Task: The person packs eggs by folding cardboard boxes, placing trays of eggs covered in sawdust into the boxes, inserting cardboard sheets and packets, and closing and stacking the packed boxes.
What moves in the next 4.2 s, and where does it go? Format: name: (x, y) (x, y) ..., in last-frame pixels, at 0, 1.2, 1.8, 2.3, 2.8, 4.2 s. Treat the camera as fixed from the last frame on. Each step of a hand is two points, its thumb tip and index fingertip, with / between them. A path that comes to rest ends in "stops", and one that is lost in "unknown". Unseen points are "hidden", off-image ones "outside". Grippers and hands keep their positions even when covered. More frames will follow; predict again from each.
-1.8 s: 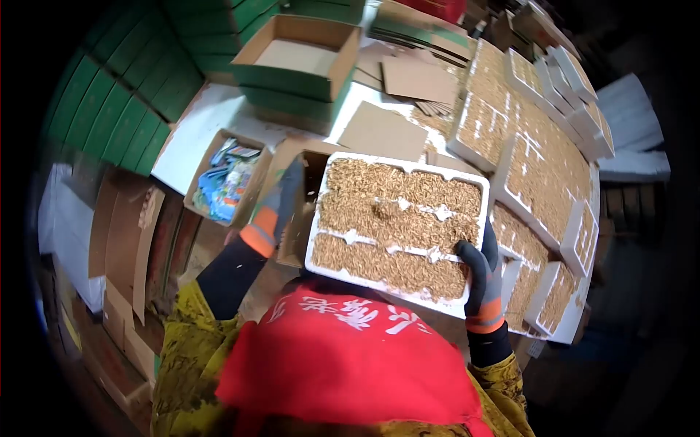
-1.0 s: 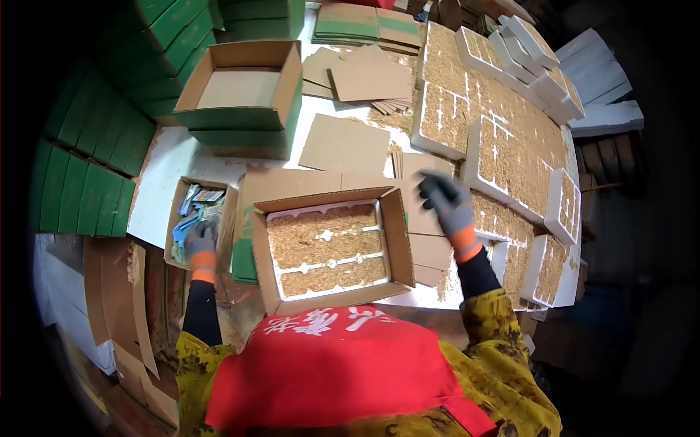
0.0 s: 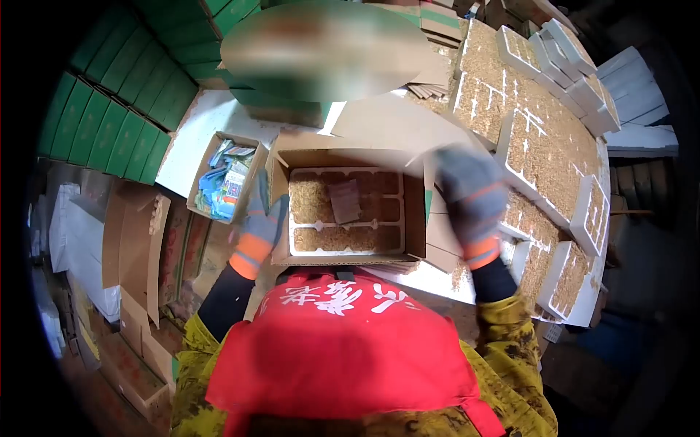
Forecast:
green cardboard box: (346, 208) (347, 209) (393, 141) (286, 56) (280, 44) (280, 44)
green cardboard box: hidden hidden (281, 169) (281, 169) (332, 166) (277, 269)
brown cardboard sheet: (399, 137) (343, 210) (415, 146) (281, 43) (271, 36) (271, 36)
left hand: (282, 202)/(272, 176) (285, 211)/(287, 194) (255, 121)/(254, 107) (215, 77)/(233, 74) (301, 171)/(295, 139) (234, 194)/(223, 187)
right hand: (444, 180)/(437, 167) (414, 202)/(422, 171) (441, 149)/(420, 142) (315, 40)/(331, 43) (407, 166)/(431, 163) (392, 312)/(409, 308)

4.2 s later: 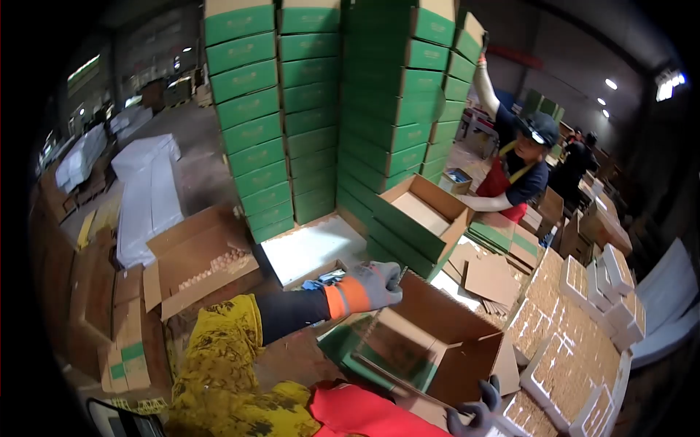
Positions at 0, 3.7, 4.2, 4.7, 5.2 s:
green cardboard box: (427, 344) hidden (403, 357) (425, 352) (425, 352)
foam egg tray with sawdust: (556, 380) (424, 376) (404, 367) (409, 361) (409, 361)
brown cardboard sheet: (506, 366) (506, 366) (506, 366) (513, 362) (519, 358)
left hand: (401, 299)/(392, 291) (396, 333)/(399, 323) (342, 284)/(341, 276) (354, 281)/(351, 277) (349, 267)/(349, 257)
right hand: (446, 407)/(463, 402) (436, 400)/(443, 389) (426, 385)/(444, 383) (504, 354)/(509, 347) (531, 361)/(532, 362)

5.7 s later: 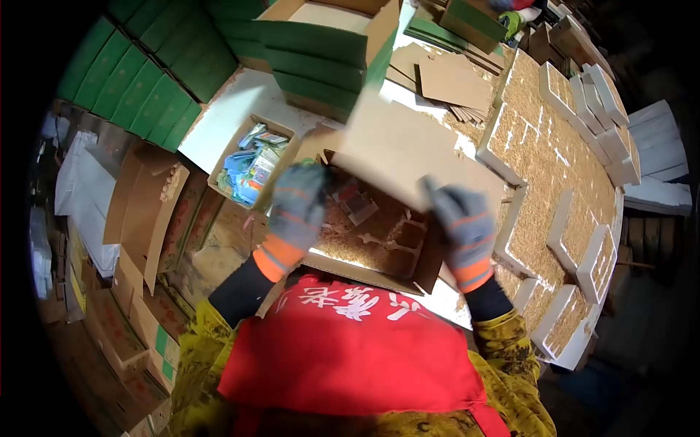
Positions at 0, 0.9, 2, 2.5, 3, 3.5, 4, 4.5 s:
green cardboard box: (366, 224) (381, 239) (311, 19) (318, 17) stops
green cardboard box: hidden (288, 202) (288, 202) (302, 219) (322, 243) (351, 275) (372, 244) (345, 263)
brown cardboard sheet: (399, 147) (390, 237) hidden hidden hidden hidden hidden hidden
left hand: (324, 206)/(323, 177) (352, 232)/(329, 191) (265, 81)/(256, 73) unknown
right hand: (443, 216)/(426, 189) (427, 253)/(437, 237) (404, 90)/(409, 85) unknown

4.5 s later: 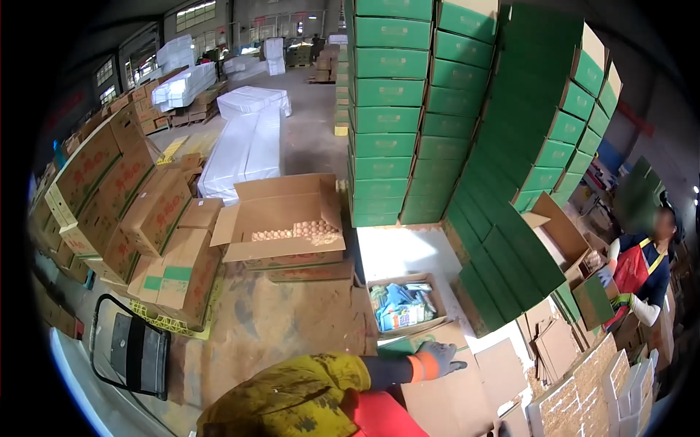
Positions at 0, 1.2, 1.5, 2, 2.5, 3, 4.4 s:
green cardboard box: (448, 393) (516, 373) (510, 373) (504, 375) (444, 401) (486, 383) (490, 384)
foam egg tray with sawdust: hidden outside outside outside (499, 384) (485, 379) (494, 394)
brown cardboard sheet: hidden (537, 411) (537, 411) (537, 411) (537, 411) (537, 411) (550, 360)
left hand: (461, 370)/(456, 349) (502, 324)/(504, 305) (494, 326)/(500, 308) (494, 330)/(497, 311) (479, 338)/(484, 332) (433, 305)/(429, 289) (485, 367)/(503, 359)
right hand: (497, 434)/(505, 422) outside outside outside (526, 408)/(540, 400) (500, 396)/(505, 398) (551, 407)/(559, 392)

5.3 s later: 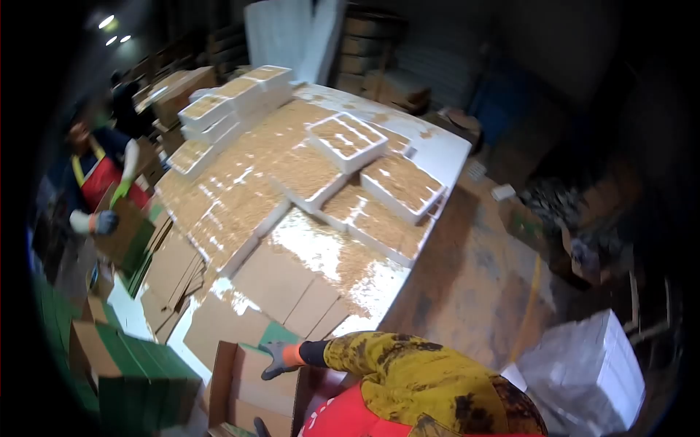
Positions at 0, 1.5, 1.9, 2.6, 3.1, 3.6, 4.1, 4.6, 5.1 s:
green cardboard box: (96, 366) (112, 365) (86, 355) stops
green cardboard box: hidden outside outside outside outside outside outside (258, 415) (263, 395)
foam egg tray with sawdust: (402, 186) (402, 186) (402, 186) (402, 186) (402, 186) (402, 186) (402, 186) (402, 186) (422, 193)
left hand: (237, 402)/(238, 388) outside outside outside outside outside outside (226, 433)/(218, 429) (241, 431)/(229, 429)
right hand: (267, 376)/(263, 346) (140, 404)/(137, 397) (293, 404)/(291, 385) outside/(274, 435) outside outside (257, 419)/(251, 408) (316, 430)/(299, 419) (437, 206)/(438, 212)

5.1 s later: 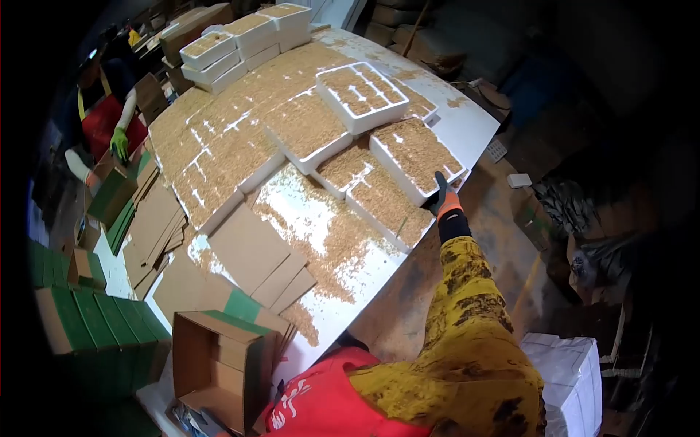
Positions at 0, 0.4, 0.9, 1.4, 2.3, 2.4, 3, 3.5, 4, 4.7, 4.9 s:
green cardboard box: (222, 369) (228, 355) (211, 381) (219, 374) (251, 368) (251, 368) (251, 368) (251, 368) (247, 364) (237, 328) (133, 244)
foam egg tray with sawdust: (418, 156) (417, 148) (233, 328) (215, 376) (234, 399) (225, 403) (237, 395) (237, 395) hidden hidden hidden
brown cardboard sheet: (248, 247) (248, 247) (248, 247) (248, 247) (248, 247) (248, 247) (278, 270) (182, 332) (219, 415) (214, 372) (110, 331)
small packet: hidden hidden hidden hidden hidden hidden outside (216, 416) hidden hidden hidden
left hand: (200, 406)/(189, 402) (192, 385)/(183, 381) (191, 367)/(183, 362) (191, 382)/(185, 375) outside outside outside (218, 423)/(206, 410) (200, 424)/(194, 411) (163, 411)/(156, 399) unknown
right hand: (434, 175)/(435, 180) (437, 165)/(455, 167) (275, 321)/(280, 270) (211, 388)/(213, 348) (246, 420)/(225, 412) (233, 418)/(215, 409) (291, 299)/(299, 262) (223, 355)/(207, 347) (232, 402)/(222, 393) (209, 359)/(203, 356) (122, 327)/(117, 317)

